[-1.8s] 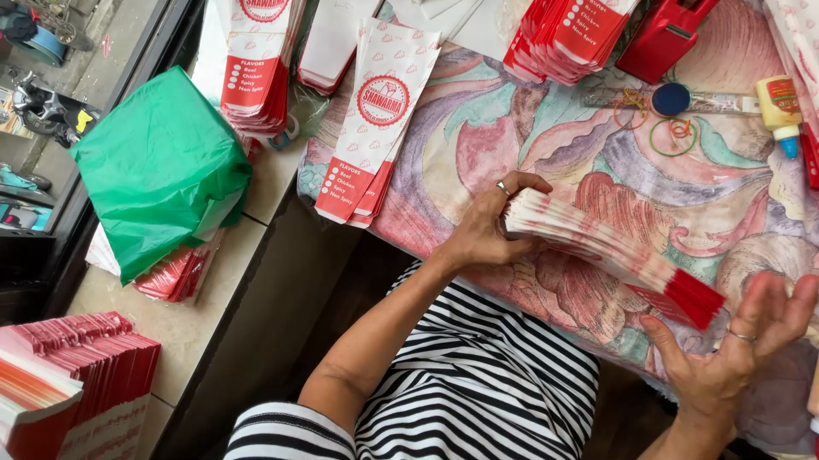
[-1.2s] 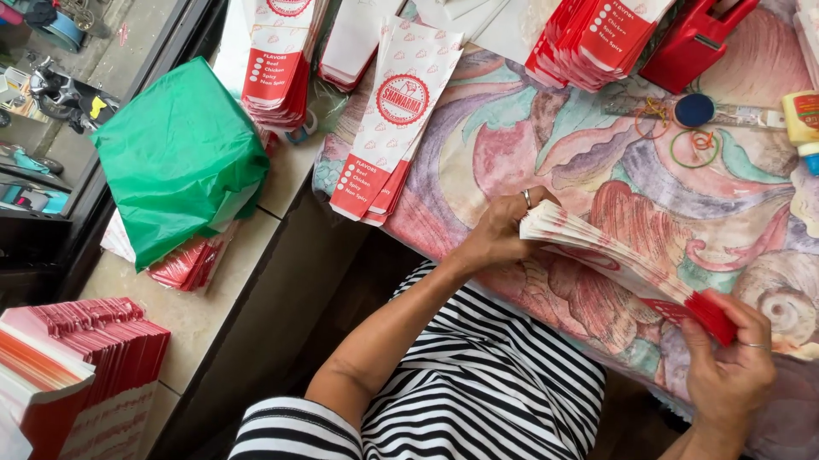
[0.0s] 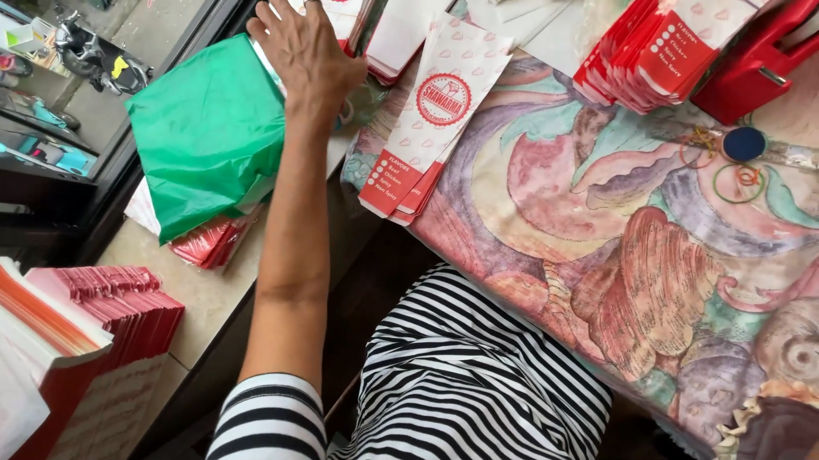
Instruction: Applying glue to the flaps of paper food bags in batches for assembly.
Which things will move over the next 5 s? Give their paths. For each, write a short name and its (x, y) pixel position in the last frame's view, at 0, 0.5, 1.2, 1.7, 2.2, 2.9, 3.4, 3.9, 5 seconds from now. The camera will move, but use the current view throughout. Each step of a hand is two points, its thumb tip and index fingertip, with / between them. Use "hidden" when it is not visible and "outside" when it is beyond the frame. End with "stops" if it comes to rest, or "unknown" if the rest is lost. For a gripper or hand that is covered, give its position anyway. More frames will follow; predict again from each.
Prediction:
rubber-banded bundle of shawarma bags: (335, 19) (282, 47) (306, 59) (306, 59) (306, 59) (309, 42) (311, 45) (315, 38) (320, 40)
shawarma paper bag: (433, 118) (433, 118) (425, 125) (478, 146) (622, 240) (633, 244) (633, 243) (633, 245) (651, 249)
left hand: (344, 66)/outside (306, 46)/(289, 41) (423, 176)/(380, 129) (461, 210)/(468, 186) (573, 299)/(589, 271) (328, 61)/(327, 68) (282, 51)/(287, 61) (316, 74)/(274, 19) (562, 314)/(569, 302)

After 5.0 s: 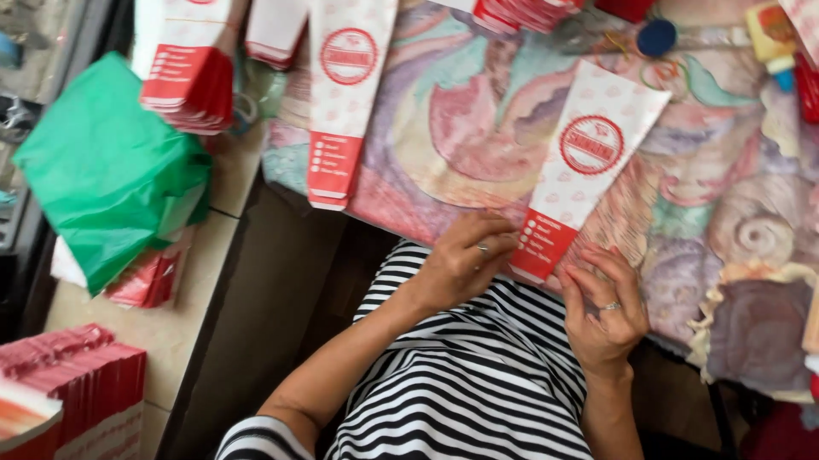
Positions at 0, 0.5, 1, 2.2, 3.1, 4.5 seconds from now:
shawarma paper bag: (582, 166) (588, 166) (587, 165) (702, 204) (711, 202) (705, 209)
shawarma paper bag: hidden hidden hidden (477, 120) (601, 164) (630, 183)
left hand: (512, 255)/(516, 241) (531, 273)/(532, 271) (532, 264)/(533, 261) (481, 211)/(482, 170) (549, 282)/(555, 265) (581, 282)/(610, 272)
right hand: (563, 269)/(570, 269) (537, 281)/(544, 276) (541, 270)/(553, 271) (629, 299)/(646, 279) (548, 281)/(560, 268) (641, 295)/(664, 278)

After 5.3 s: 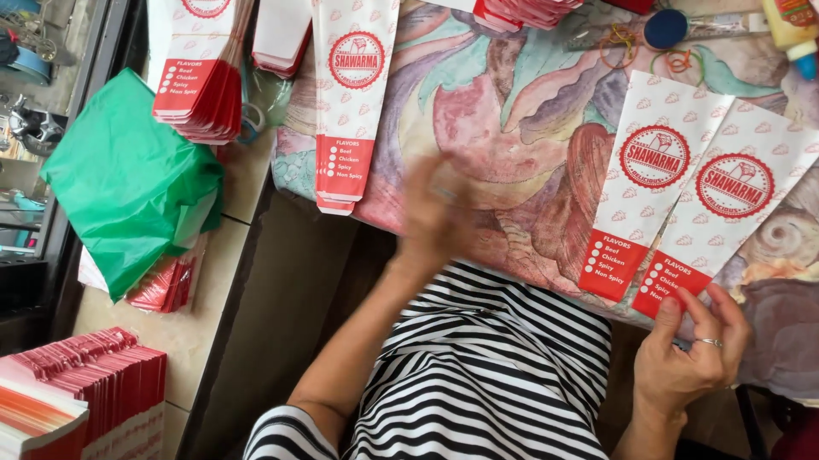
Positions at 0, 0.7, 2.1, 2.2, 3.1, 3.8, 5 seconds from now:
shawarma paper bag: (352, 87) (556, 147) (596, 165) stops
shawarma paper bag: hidden (507, 131) (507, 131) (507, 131) (529, 142) (546, 145) (537, 151)
left hand: (463, 180)/(464, 169) (589, 255)/(549, 189) (545, 277)/(547, 272) (547, 276)/(547, 271) (519, 245)/(527, 215) (491, 255)/(504, 240) (453, 217)/(456, 202)
right hand: (677, 291)/(684, 290) (577, 265)/(589, 242) (555, 284)/(561, 278) (557, 283)/(562, 278) (567, 279)/(562, 258) (549, 271)/(541, 256) (511, 263)/(510, 251)

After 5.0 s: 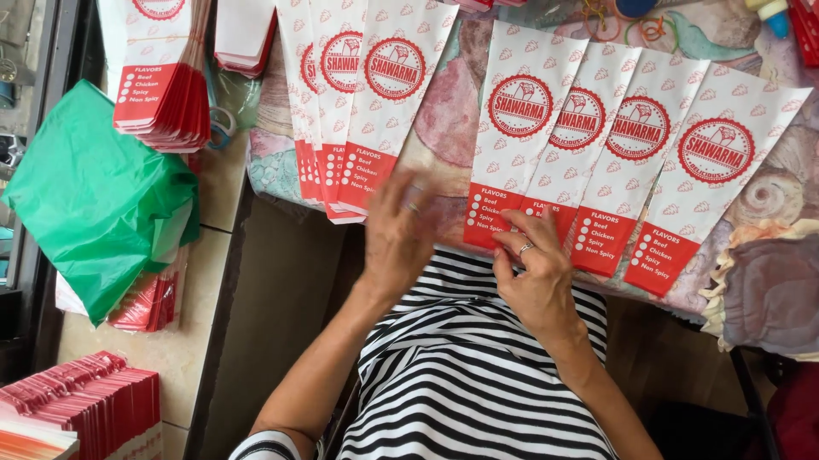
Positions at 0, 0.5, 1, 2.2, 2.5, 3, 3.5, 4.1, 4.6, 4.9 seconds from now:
shawarma paper bag: (386, 96) (453, 118) stops
shawarma paper bag: hidden (346, 88) (346, 88) (339, 83) (310, 68) (352, 74) (400, 96) (391, 97) stops
thin pile of shawarma paper bags: (333, 95) (333, 95) (333, 95) (309, 89) (281, 68) (291, 81) stops
left hand: (434, 206)/(436, 191) (437, 212)/(460, 178) (424, 233)/(425, 226) (360, 164)/(305, 122) (309, 150)/(287, 129) (360, 149)/(348, 149) (403, 185)/(395, 169) (373, 216)/(375, 203) (369, 212)/(371, 207) (369, 204)/(370, 199)
right hand: (497, 248)/(495, 235) (495, 249)/(490, 234) (446, 245)/(448, 233) (437, 231)/(437, 220) (438, 233)/(439, 219) (443, 232)/(432, 216) (444, 232)/(429, 221) (384, 220)/(387, 209) (382, 217)/(388, 216) (389, 212)/(388, 210)

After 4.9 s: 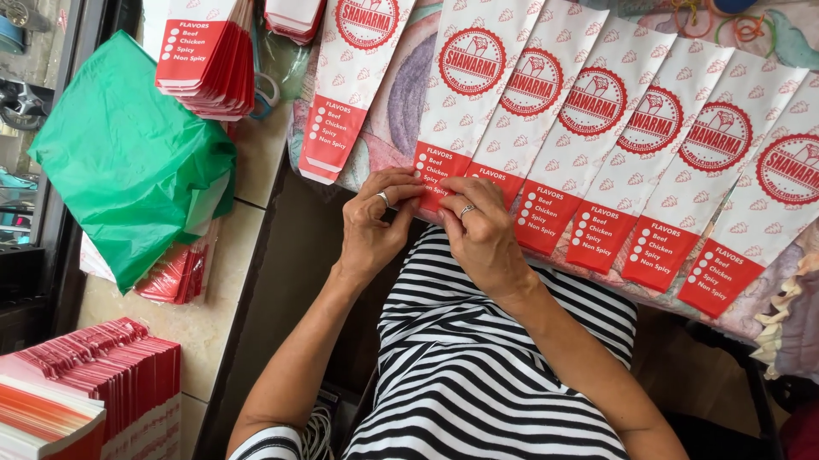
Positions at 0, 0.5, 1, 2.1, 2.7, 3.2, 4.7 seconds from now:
shawarma paper bag: (356, 49) (356, 49) (354, 36) (414, 64) (405, 64) (411, 71) (430, 74)
left hand: (423, 195)/(425, 190) (364, 149)/(351, 133) (344, 130)/(340, 122) (386, 158)/(395, 140) (365, 184)/(364, 170) (365, 185)/(367, 177) (368, 187)/(397, 173)
right hand: (440, 204)/(441, 203) (442, 206)/(436, 194) (442, 208)/(435, 195) (444, 211)/(432, 190) (367, 199)/(376, 181) (379, 193)/(387, 189) (581, 212)/(590, 197)

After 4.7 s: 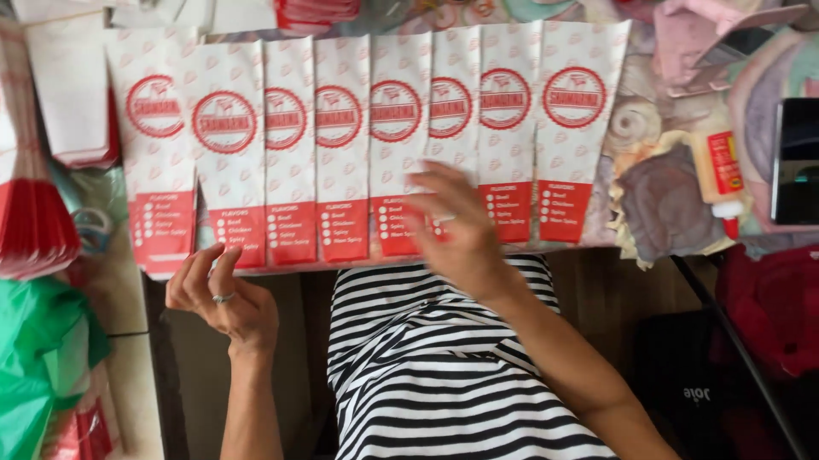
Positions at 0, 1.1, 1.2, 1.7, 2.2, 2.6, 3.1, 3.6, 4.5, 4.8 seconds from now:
glue bottle with red nozzle: (719, 169) (719, 169) (721, 171) (734, 167) (717, 232) (660, 240) (665, 240) (671, 246) (669, 246) (690, 244)
left hand: (215, 274)/(237, 249) (294, 218)/(291, 213) (379, 214)/(389, 209) (546, 228)/(558, 227) (558, 238)/(567, 225) (549, 248)/(564, 222) (550, 249)/(565, 223) (549, 250)/(563, 225) (548, 253)/(562, 224) (566, 234)/(566, 224)
right hand: (408, 213)/(401, 200) (724, 185)/(750, 171) (720, 186)/(755, 165) (718, 186)/(764, 156) (697, 252)/(755, 212) (636, 252)/(679, 239) (641, 253)/(684, 241) (647, 255)/(689, 249) (647, 254)/(691, 244) (672, 254)/(708, 250)

